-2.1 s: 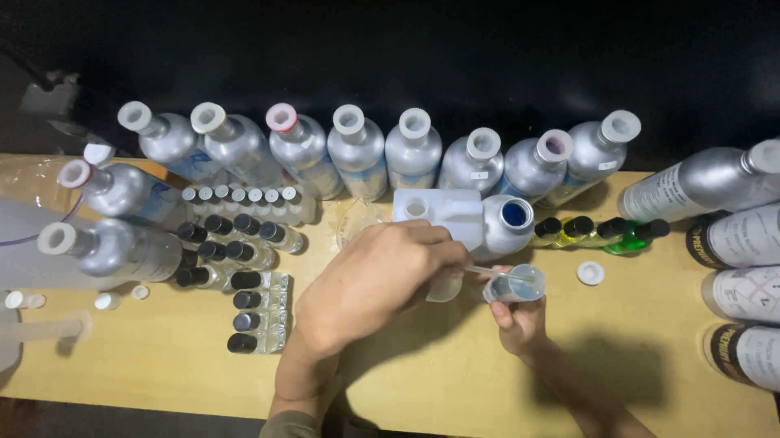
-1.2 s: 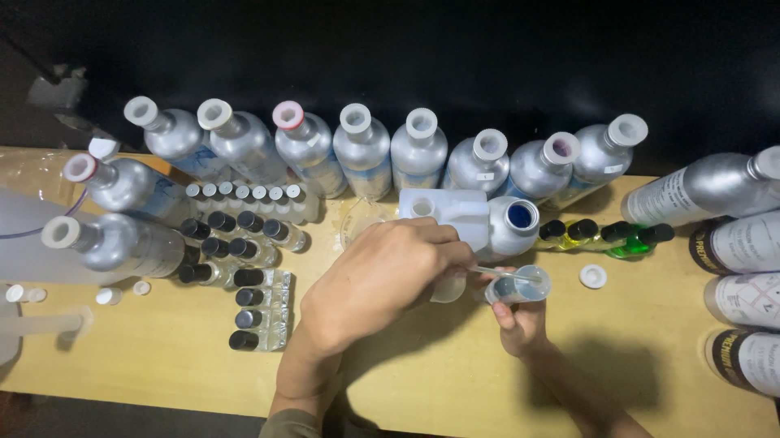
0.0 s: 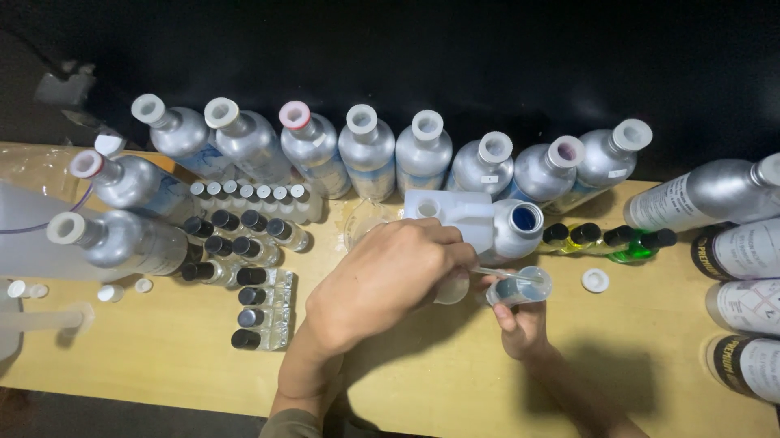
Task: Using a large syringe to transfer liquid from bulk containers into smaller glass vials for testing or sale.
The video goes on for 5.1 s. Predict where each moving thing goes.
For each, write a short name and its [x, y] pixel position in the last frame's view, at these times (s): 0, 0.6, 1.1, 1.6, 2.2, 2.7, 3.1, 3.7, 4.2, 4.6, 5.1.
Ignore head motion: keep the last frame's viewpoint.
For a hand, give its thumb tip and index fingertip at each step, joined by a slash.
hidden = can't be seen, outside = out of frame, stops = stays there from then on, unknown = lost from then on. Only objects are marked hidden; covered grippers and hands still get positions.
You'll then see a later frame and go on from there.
left hand: [452, 276]/[458, 273] [450, 276]/[456, 274] [448, 279]/[451, 276] [450, 280]/[452, 278] [449, 281]/[449, 275] [444, 278]/[442, 275] [443, 278]/[440, 280] [443, 278]/[443, 281] [444, 278]/[437, 286] [439, 277]/[435, 283] [440, 278]/[436, 279]

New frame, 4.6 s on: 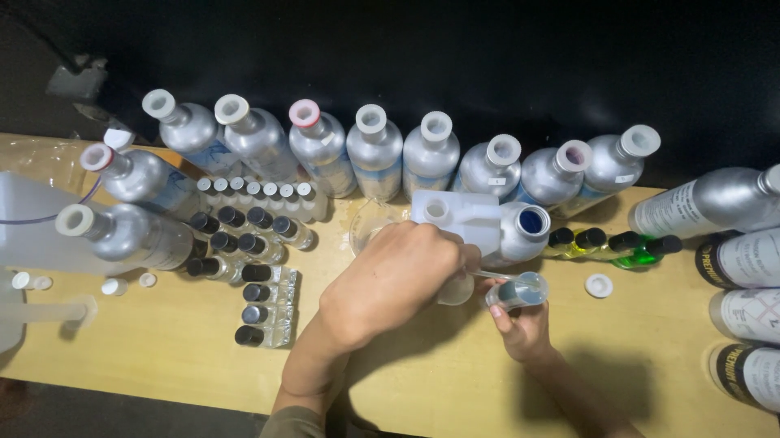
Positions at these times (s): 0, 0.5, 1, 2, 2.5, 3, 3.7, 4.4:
left hand: [447, 276]/[443, 282] [448, 278]/[444, 279] [438, 281]/[438, 284] [436, 276]/[441, 271] [432, 273]/[440, 271] [428, 271]/[438, 269] [421, 267]/[430, 279] [419, 262]/[427, 272]
right hand: [493, 306]/[487, 289] [493, 306]/[495, 286] [492, 302]/[497, 300] [479, 298]/[502, 293] [480, 300]/[502, 293] [480, 301]/[500, 292] stops

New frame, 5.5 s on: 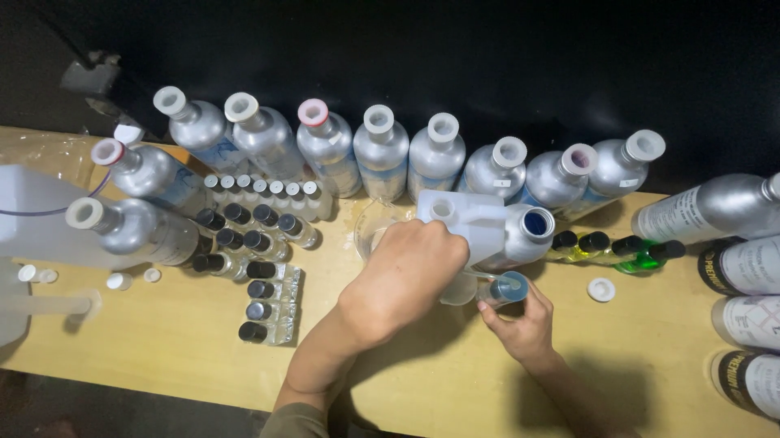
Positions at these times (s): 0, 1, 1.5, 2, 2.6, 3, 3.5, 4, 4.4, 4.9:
left hand: [423, 259]/[434, 269] [422, 263]/[435, 273] [424, 263]/[437, 273] [425, 263]/[436, 273] [433, 268]/[442, 275] [438, 267]/[446, 274] [440, 267]/[448, 272] [442, 268]/[448, 275] [432, 271]/[448, 276] [432, 273]/[448, 276]

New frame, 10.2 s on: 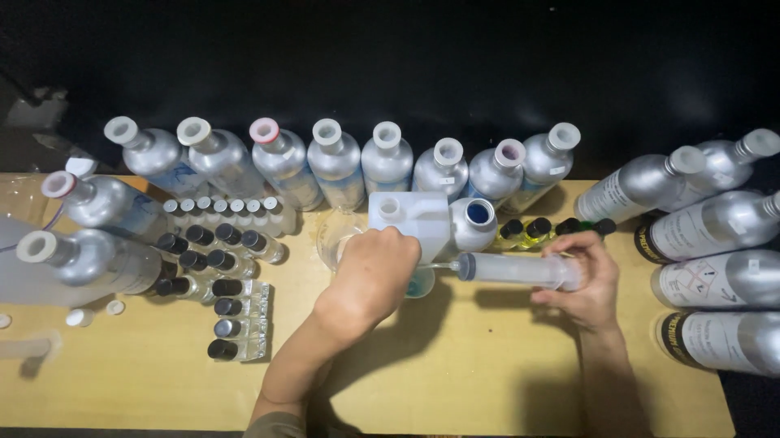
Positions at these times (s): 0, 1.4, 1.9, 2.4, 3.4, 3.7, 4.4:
large clear plastic syringe with thin tube: [517, 270] [479, 237] [475, 245] [477, 245] [482, 243] stops
left hand: [381, 272]/[394, 264] [436, 316]/[400, 278] [436, 285]/[404, 275] [439, 286]/[407, 273] stops
right hand: [526, 296]/[559, 245] [521, 224]/[510, 213] [507, 244]/[513, 228] [507, 245]/[520, 228] [505, 245]/[527, 226] [505, 244]/[529, 225] [508, 244]/[544, 222]

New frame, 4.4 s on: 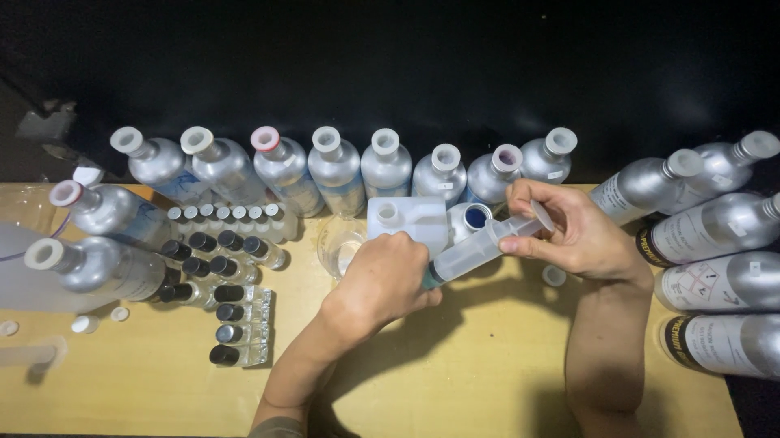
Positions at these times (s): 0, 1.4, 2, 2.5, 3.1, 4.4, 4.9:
large clear plastic syringe with thin tube: [480, 246] [487, 246] [489, 242] [492, 239] [489, 237] [493, 244] [484, 229]
right hand: [502, 247]/[537, 225] [495, 248]/[556, 220] [492, 247]/[559, 209] [493, 247]/[559, 191] [495, 226]/[523, 182] [497, 268]/[535, 204] [475, 238]/[518, 166]

